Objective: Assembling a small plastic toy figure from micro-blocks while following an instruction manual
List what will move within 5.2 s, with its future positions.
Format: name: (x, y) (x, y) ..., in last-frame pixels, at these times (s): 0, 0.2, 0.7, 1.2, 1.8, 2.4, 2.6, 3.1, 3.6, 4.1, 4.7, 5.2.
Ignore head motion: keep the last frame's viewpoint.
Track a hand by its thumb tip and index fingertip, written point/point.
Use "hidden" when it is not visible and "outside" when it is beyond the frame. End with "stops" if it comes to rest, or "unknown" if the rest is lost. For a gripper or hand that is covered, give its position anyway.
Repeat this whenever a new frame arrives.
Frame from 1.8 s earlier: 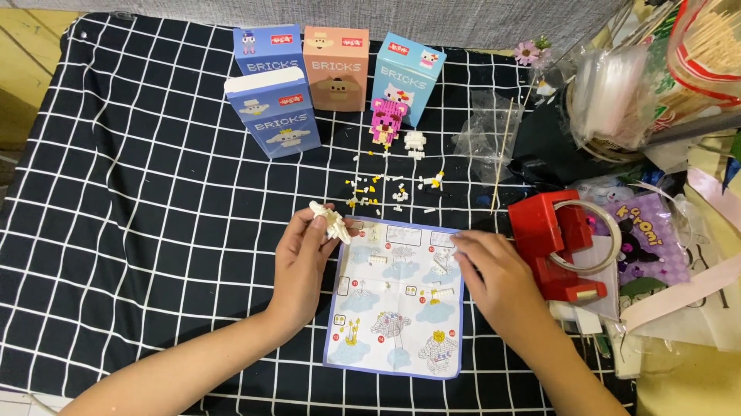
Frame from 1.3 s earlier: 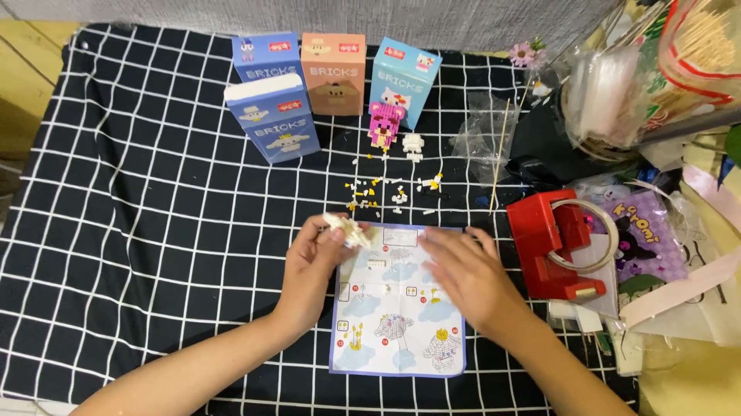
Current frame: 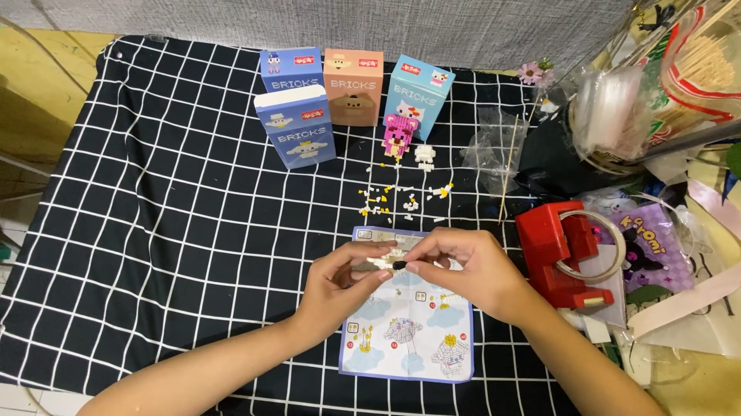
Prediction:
white micro-block figure with blue eyes: (388, 259) (387, 255) (383, 257) (380, 275) (388, 305) (390, 307) (391, 308) (390, 307) (395, 314) (398, 313) (402, 324) (401, 317)
small black brick separator tool: (399, 265) (397, 263) (394, 268) (391, 267) (397, 294) (399, 293) (398, 295) (398, 293) (401, 302) (405, 300) (407, 310) (405, 303)
left hand: (392, 276)/(391, 252) (389, 275)/(385, 255) (383, 277)/(380, 257) (389, 292)/(380, 267) (381, 334)/(382, 293) (385, 327)/(386, 294) (385, 328)/(386, 297) (386, 324)/(383, 295) (389, 333)/(391, 303) (393, 337)/(386, 307) (394, 340)/(396, 314) (393, 337)/(388, 311)
right hand: (414, 270)/(402, 261) (413, 267)/(403, 259) (405, 281)/(396, 262) (407, 283)/(392, 261) (411, 306)/(396, 293) (412, 307)/(399, 292) (414, 309)/(396, 297) (414, 308)/(397, 291) (416, 309)/(395, 299) (419, 307)/(398, 299) (423, 317)/(407, 311) (421, 312)/(402, 304)

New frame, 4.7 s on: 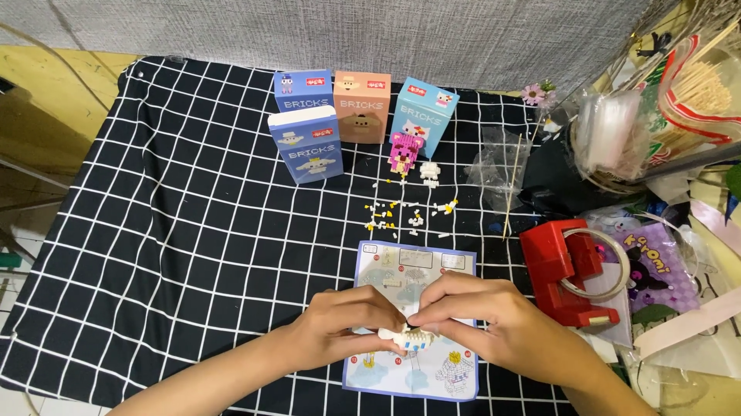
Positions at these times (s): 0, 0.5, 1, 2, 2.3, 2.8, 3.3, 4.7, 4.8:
white micro-block figure with blue eyes: (406, 339) (405, 331) (410, 330) (413, 329) (414, 331) (414, 338) (415, 341) (412, 318) (411, 311)
small black brick separator tool: (411, 325) (410, 317) (415, 317) (417, 316) (417, 320) (418, 325) (421, 329) (412, 300) (410, 294)
left hand: (398, 355)/(400, 329) (397, 352)/(392, 325) (398, 348)/(398, 326) (387, 328)/(404, 316) (386, 329)/(403, 320) (387, 336)/(404, 327) (388, 338)/(407, 329) (389, 314)/(395, 299) (388, 303)/(396, 289)
right hand: (427, 332)/(411, 326) (425, 327)/(406, 318) (432, 328)/(412, 319) (427, 326)/(412, 315) (430, 331)/(412, 318) (430, 337)/(412, 324) (431, 340)/(414, 327) (429, 314)/(414, 303) (425, 306)/(412, 298)

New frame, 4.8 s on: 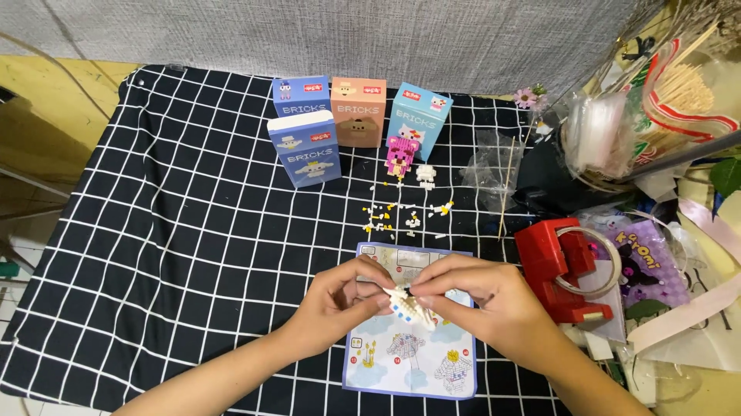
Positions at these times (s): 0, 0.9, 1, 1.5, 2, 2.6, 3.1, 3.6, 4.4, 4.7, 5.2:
white micro-block figure with blue eyes: (409, 309) (398, 287) (396, 284) (388, 278) (390, 289) (392, 292) (391, 285) stops
small black brick separator tool: (408, 291) (395, 291) (394, 291) (387, 291) (391, 308) (393, 308) (393, 302) stops
left hand: (386, 301)/(394, 287) (380, 281)/(385, 277) (380, 280)/(387, 275) (377, 292)/(384, 278) (379, 307)/(374, 296) (377, 314)/(371, 308) (377, 310)/(371, 299) stops
right hand: (422, 303)/(410, 295) (414, 295)/(401, 281) (412, 293)/(398, 281) (402, 300)/(389, 291) (417, 330)/(397, 316) (402, 321)/(400, 312) (403, 312)/(398, 308) (402, 310)/(402, 303) (397, 318)/(401, 318) (396, 319)/(400, 319) (396, 308)/(403, 305)

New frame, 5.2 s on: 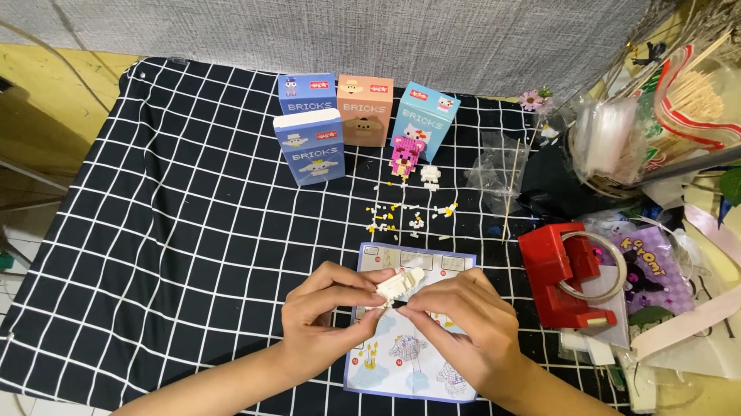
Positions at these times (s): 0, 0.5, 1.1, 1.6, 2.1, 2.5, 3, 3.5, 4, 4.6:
white micro-block figure with blue eyes: (398, 284) (396, 284) (395, 281) (397, 286) (399, 298) (396, 304) (399, 296) (398, 304) (399, 309) (401, 326)
left hand: (384, 310)/(381, 301) (384, 310)/(377, 304) (382, 308)/(374, 299) (385, 302)/(383, 284) (397, 316)/(393, 302) (400, 318)/(399, 308) (396, 312)/(395, 302) (397, 322)/(400, 288) (391, 309)/(397, 297) (403, 348)/(405, 314)
right hand: (402, 311)/(410, 309) (400, 319)/(414, 319) (398, 316)/(398, 315) (438, 293)/(417, 279) (415, 319)/(406, 304) (407, 323)/(403, 312) (406, 319)/(403, 305) (415, 312)/(411, 307) (411, 311)/(411, 309) (410, 316)/(409, 318)

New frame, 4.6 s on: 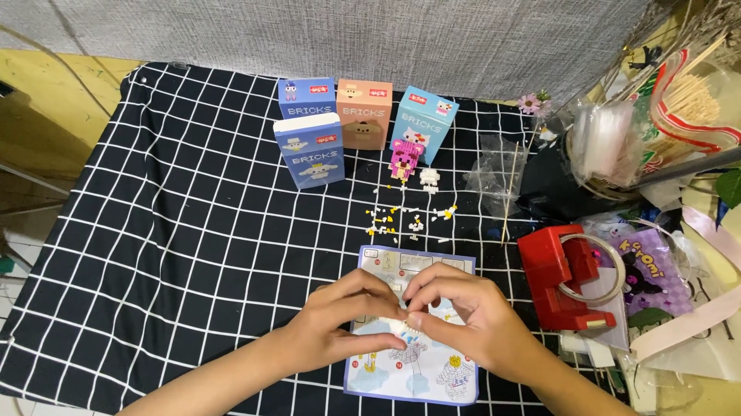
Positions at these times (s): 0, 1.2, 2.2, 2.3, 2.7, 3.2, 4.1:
white micro-block figure with blue eyes: (401, 328) (409, 347) (367, 274) (359, 258) (398, 310) (390, 293) (394, 287)
left hand: (402, 351)/(404, 317) (383, 343)/(403, 344) (361, 288)/(345, 264) (357, 276)/(341, 251) (389, 330)/(392, 313) (402, 333)/(396, 272) (394, 309)/(406, 267)
right hand: (409, 319)/(408, 321) (411, 339)/(411, 346) (425, 298)/(426, 306) (422, 295)/(419, 295) (426, 312)/(413, 301) (412, 304)/(404, 296) (412, 307)/(404, 290)

